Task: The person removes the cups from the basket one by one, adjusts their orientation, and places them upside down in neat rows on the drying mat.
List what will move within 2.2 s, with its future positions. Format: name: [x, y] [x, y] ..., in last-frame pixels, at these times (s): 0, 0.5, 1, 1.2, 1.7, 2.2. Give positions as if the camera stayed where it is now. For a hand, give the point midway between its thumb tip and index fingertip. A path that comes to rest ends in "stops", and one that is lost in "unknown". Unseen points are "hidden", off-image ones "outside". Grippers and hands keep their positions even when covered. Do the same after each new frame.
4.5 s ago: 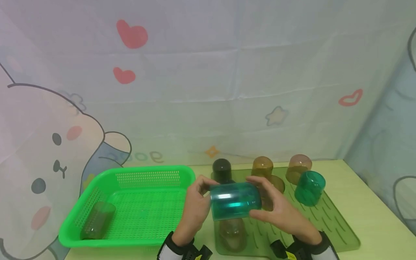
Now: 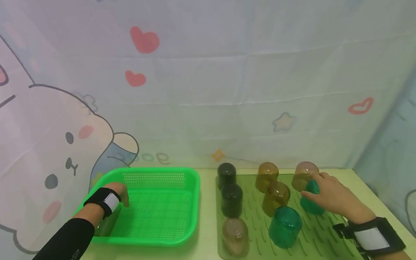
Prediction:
pale pink translucent cup: [106, 225] [113, 218] [121, 211] [125, 208] [154, 189] [170, 178]
right hand: [301, 180] [302, 180] [301, 182] [301, 181] [300, 179] [293, 179]

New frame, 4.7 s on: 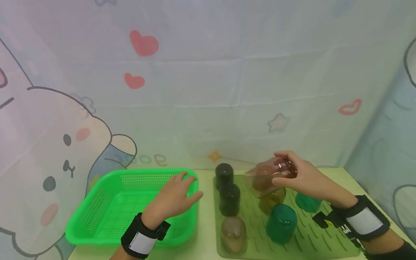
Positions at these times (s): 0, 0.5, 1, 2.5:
pale pink translucent cup: hidden [313, 177] [329, 207] [322, 220]

